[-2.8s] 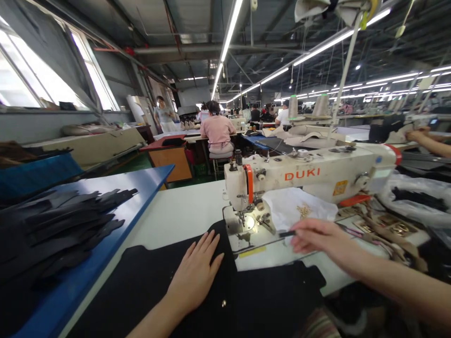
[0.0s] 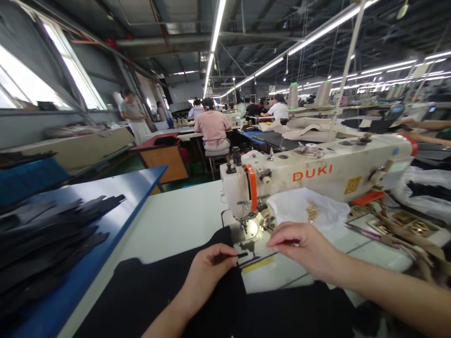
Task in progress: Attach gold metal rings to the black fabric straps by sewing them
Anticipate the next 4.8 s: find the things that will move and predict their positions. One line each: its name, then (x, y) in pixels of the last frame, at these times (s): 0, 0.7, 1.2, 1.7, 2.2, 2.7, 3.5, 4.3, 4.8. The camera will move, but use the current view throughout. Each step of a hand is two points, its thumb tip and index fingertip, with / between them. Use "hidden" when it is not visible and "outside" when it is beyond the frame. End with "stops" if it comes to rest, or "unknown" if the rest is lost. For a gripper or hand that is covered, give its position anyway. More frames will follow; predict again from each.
short black fabric strap: (240, 255) (236, 254) (236, 255) (231, 254) (230, 250) (233, 256) (233, 248) (233, 250) (235, 254)
small gold metal ring: (268, 246) (241, 249) (242, 254) (235, 254) (234, 248) (232, 255) (233, 248) (232, 250) (232, 254)
left hand: (238, 261)/(238, 257) (235, 256)/(233, 256) (236, 258)/(232, 256) (235, 256)/(230, 256) (233, 252)/(233, 247) (233, 260)/(228, 262) (236, 255)/(232, 250) (234, 254)/(231, 253) (234, 258)/(232, 257)
right hand: (274, 243)/(267, 247) (242, 252)/(244, 248) (242, 254)/(240, 252) (237, 256)/(235, 253) (232, 250)/(236, 248) (232, 269)/(235, 257) (238, 251)/(239, 254) (238, 252)/(234, 252) (240, 254)/(239, 258)

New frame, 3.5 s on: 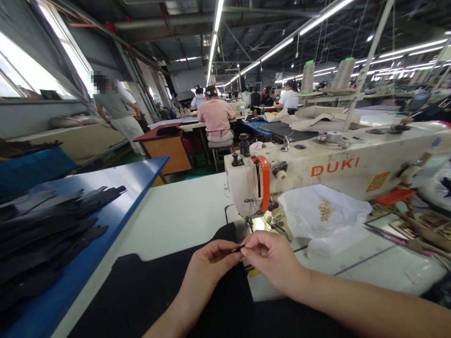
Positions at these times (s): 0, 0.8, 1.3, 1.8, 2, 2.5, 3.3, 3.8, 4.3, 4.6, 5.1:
large black fabric panel: (220, 310) (220, 310) (220, 310) (220, 310) outside outside outside (233, 331) stops
short black fabric strap: (239, 249) (239, 251) (240, 255) (245, 257) (252, 257) (249, 245) (249, 240) (250, 245) (252, 247) stops
small gold metal ring: (239, 249) (237, 251) (237, 255) (239, 258) (245, 256) (244, 251) hidden hidden hidden hidden hidden
left hand: (242, 257)/(238, 250) (240, 256)/(236, 253) (239, 260)/(237, 257) (235, 262)/(234, 237) (246, 270)/(243, 242) (246, 262)/(247, 246) (246, 251)/(250, 256) (247, 251)/(251, 255) (248, 250)/(251, 255) (248, 251)/(250, 256) (246, 251)/(247, 259)
right hand: (244, 253)/(245, 256) (244, 253)/(240, 252) (246, 255)/(245, 260) (252, 257)/(253, 261) (256, 255)/(257, 259) (247, 248)/(251, 253) (251, 243)/(250, 247) (257, 251)/(253, 252) (258, 262)/(259, 258) (273, 307)/(260, 299) (268, 298)/(264, 296)

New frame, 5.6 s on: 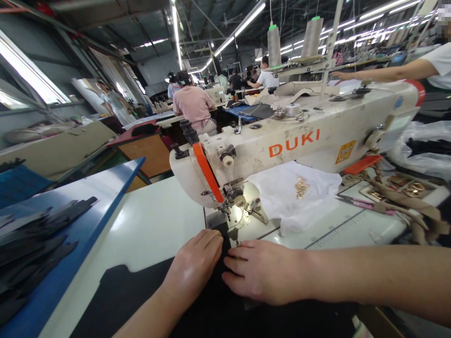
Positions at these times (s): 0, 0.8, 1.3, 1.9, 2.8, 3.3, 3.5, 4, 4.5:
large black fabric panel: (209, 316) (209, 316) (209, 316) (209, 316) (214, 321) (215, 322) (217, 317) (220, 292) (219, 286)
short black fabric strap: (226, 240) (228, 240) (227, 239) (227, 238) (225, 237) (226, 238) (227, 237) (229, 225) (229, 221)
left hand: (220, 245)/(225, 249) (221, 246)/(228, 242) (221, 247)/(227, 242) (224, 246)/(229, 241) (221, 248)/(228, 239) (221, 248)/(229, 239) (223, 246)/(231, 237) (226, 231)/(233, 224) (225, 227)/(232, 220)
right hand: (239, 289)/(228, 279) (241, 287)/(229, 277) (241, 288)/(229, 278) (237, 290)/(230, 274) (233, 263)/(232, 252) (233, 261)/(233, 260) (235, 258)/(236, 259) (237, 241)/(238, 243) (236, 238)/(238, 239)

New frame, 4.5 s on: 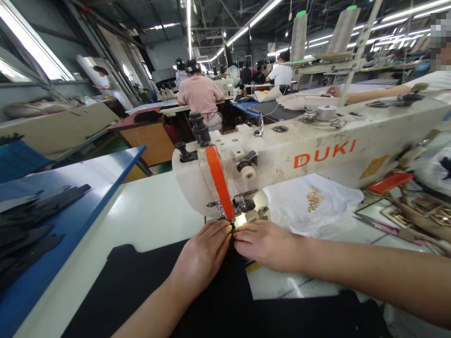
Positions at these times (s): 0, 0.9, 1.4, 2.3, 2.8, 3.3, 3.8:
large black fabric panel: (216, 304) (214, 297) (215, 308) (216, 297) (216, 297) (216, 301) (210, 315)
right hand: (239, 250)/(241, 251) (238, 248)/(240, 250) (238, 256)/(238, 255) (237, 252)/(239, 252) (237, 251)/(239, 251) (238, 252)/(239, 252) (237, 260)/(234, 259)

